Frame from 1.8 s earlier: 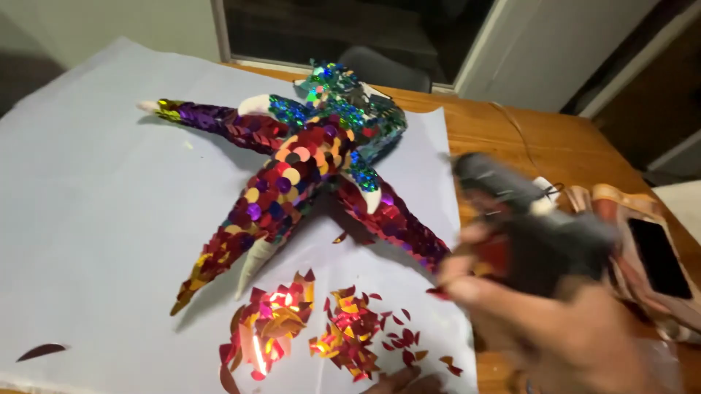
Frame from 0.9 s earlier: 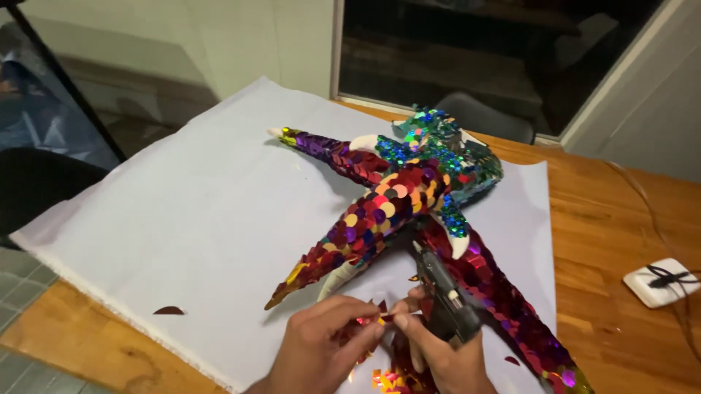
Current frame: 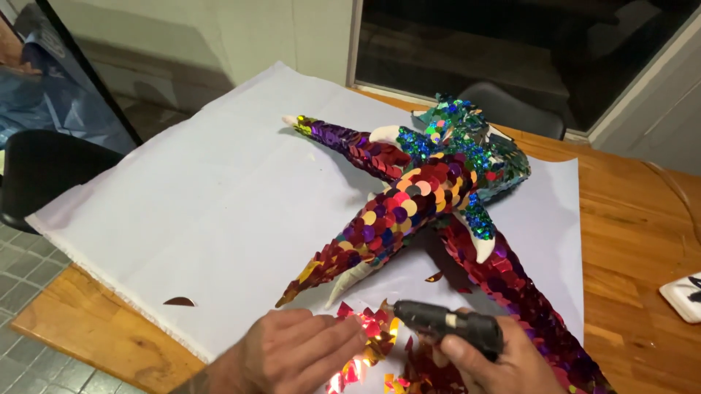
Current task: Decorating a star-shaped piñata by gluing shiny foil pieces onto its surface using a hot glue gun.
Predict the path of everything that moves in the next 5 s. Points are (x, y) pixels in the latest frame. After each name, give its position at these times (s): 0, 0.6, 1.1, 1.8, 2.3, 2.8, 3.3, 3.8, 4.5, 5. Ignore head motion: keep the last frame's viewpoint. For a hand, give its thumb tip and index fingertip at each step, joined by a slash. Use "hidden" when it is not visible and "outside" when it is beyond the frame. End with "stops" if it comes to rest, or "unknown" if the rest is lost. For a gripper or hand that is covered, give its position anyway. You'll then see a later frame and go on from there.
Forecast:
black hot glue gun: (449, 324) (426, 329) (424, 329) (425, 327) (425, 329) (422, 324) (413, 309) hidden hidden hidden
small red foil piece: (380, 320) (364, 312) (364, 311) (365, 311) (364, 313) (367, 300) (369, 291) (361, 280) (364, 268) hidden
left hand: (357, 350)/(364, 336) (360, 309)/(351, 314) (361, 305)/(346, 315) (362, 304)/(345, 318) (361, 304)/(344, 319) (366, 324)/(355, 324) (365, 298)/(369, 297) (356, 285)/(362, 284) (340, 325)/(351, 311) (307, 227)/(311, 226)
right hand: (443, 342)/(437, 360) (419, 337)/(416, 359) (416, 337)/(416, 354) (414, 334)/(423, 358) (415, 339)/(425, 357) (416, 343)/(434, 331) (441, 345)/(434, 303) (369, 295)/(369, 291) (373, 270)/(367, 278) (375, 268)/(369, 279)

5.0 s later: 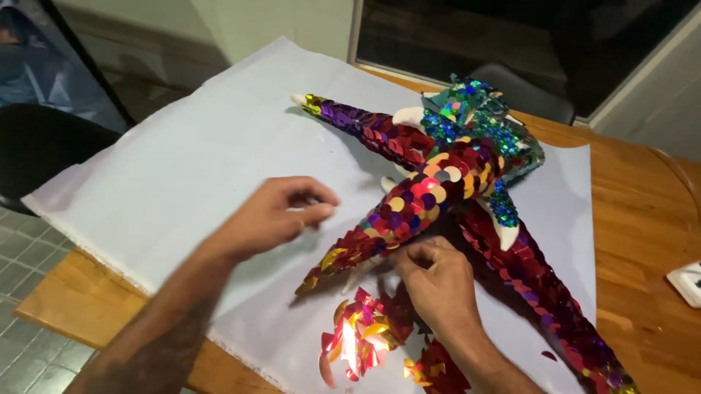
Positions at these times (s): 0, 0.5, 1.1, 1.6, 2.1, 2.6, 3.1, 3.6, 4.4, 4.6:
black hot glue gun: hidden hidden hidden hidden hidden hidden (431, 302) (431, 302) (459, 318) (475, 305)
left hand: (331, 213)/(334, 212) (367, 241)/(365, 235) (371, 252)/(364, 242) (373, 248)/(363, 241) (368, 246)/(361, 242) (369, 245)/(363, 240) (371, 242)/(363, 239) (292, 237)/(298, 236) (394, 327)/(391, 307) (395, 323)/(393, 308)
right hand: (399, 255)/(393, 266) (398, 255)/(397, 271) (398, 256)/(397, 273) (394, 254)/(398, 271) (398, 255)/(400, 273) (403, 256)/(401, 258) (424, 276)/(424, 263) (433, 328)/(463, 286) (461, 356)/(462, 297) (463, 330)/(464, 307)

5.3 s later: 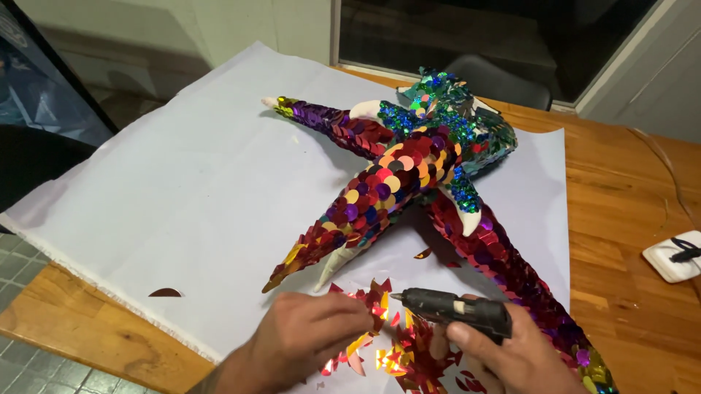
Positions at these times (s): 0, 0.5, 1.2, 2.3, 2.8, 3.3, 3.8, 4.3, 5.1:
black hot glue gun: (451, 310) (441, 316) (446, 312) (433, 338) (430, 335) (430, 332) (429, 334) (423, 301) (414, 317)
small red foil piece: (376, 323) (380, 355) (390, 354) (360, 319) (362, 319) (362, 318) (361, 317) (372, 315) (352, 266)
left hand: (370, 328)/(369, 322) (382, 371)/(380, 368) (376, 359)/(378, 354) (350, 333)/(346, 324) (352, 336)/(351, 322) (349, 337)/(351, 322) (341, 338)/(352, 320) (366, 313)/(367, 316) (345, 272)/(344, 274)
right hand: (444, 326)/(439, 341) (399, 360)/(407, 330) (405, 348)/(411, 318) (430, 345)/(427, 360) (422, 342)/(436, 362) (422, 340)/(439, 361) (417, 345)/(440, 361) (451, 338)/(444, 293) (358, 269)/(358, 278)

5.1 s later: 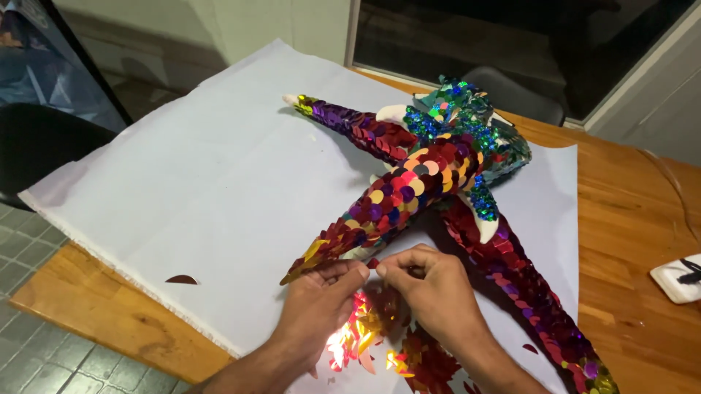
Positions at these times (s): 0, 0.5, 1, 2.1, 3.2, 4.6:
black hot glue gun: (430, 317) (425, 329) hidden hidden (444, 315) (466, 336)
small red foil piece: (372, 264) (372, 256) (372, 248) hidden hidden hidden
left hand: (365, 269)/(363, 270) (350, 301)/(353, 282) (297, 279)/(313, 223) (304, 199)/(352, 221) (330, 325)/(333, 322) (344, 383)/(361, 339)
right hand: (379, 267)/(379, 276) (383, 257)/(381, 266) (381, 252)/(378, 260) (381, 251)/(388, 262) (471, 316)/(483, 317) (441, 352)/(437, 334)

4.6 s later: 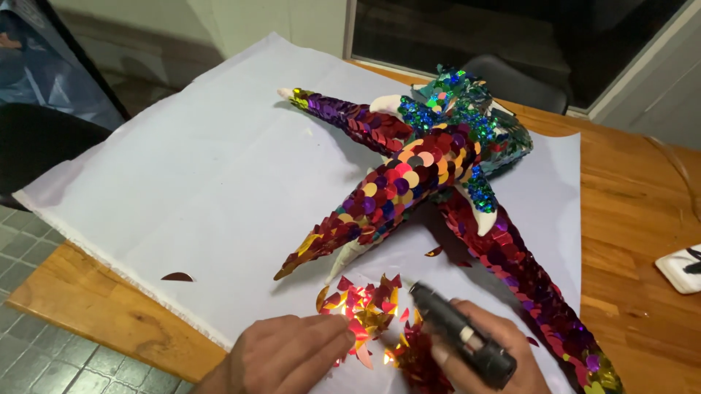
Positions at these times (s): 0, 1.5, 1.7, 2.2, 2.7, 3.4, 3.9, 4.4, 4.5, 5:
black hot glue gun: (460, 332) (456, 320) (454, 318) (435, 331) (427, 330) (426, 331) (427, 330) (432, 305) (435, 303) hidden
small red foil piece: hidden (409, 324) (407, 318) (374, 292) (374, 292) (371, 290) (373, 290) (376, 290) (377, 291) (377, 304)
left hand: (328, 381)/(347, 337) (412, 341)/(400, 330) (406, 333)/(398, 324) (373, 296)/(372, 299) (373, 299)/(376, 303) (371, 298)/(376, 299) (373, 297)/(378, 299) (372, 292)/(378, 304) (374, 289)/(379, 305) (374, 307)/(372, 327)
right hand: (433, 349)/(430, 331) (415, 327)/(423, 309) (408, 325)/(420, 313) (414, 341)/(417, 332) (407, 338)/(422, 338) (410, 337)/(430, 346) (409, 337)/(442, 352) (458, 332)/(458, 318) (468, 337)/(462, 313) (404, 302)/(403, 286)

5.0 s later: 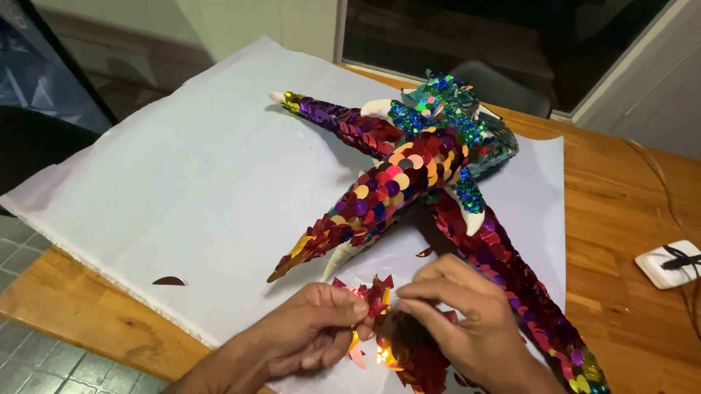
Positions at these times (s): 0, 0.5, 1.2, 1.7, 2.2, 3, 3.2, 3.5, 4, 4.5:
small red foil piece: (372, 306) (372, 315) (368, 255) (363, 249) (362, 242) (362, 235) (361, 232) hidden hidden hidden
left hand: (369, 309)/(368, 330) (370, 321)/(368, 338) (351, 290)/(346, 283) (351, 269)/(333, 295) (347, 259)/(320, 299) (348, 259)/(340, 277) (347, 258)/(331, 289) (349, 258)/(320, 299) (364, 255)/(332, 303) (362, 256)/(334, 300)
right hand: (399, 304)/(398, 289) (379, 315)/(377, 312) (377, 253)/(377, 263) (377, 250)/(378, 262) (378, 246)/(372, 254) (383, 245)/(370, 253) (376, 241)/(373, 253) (400, 247)/(402, 259) (374, 254)/(383, 251) (372, 253)/(384, 246)

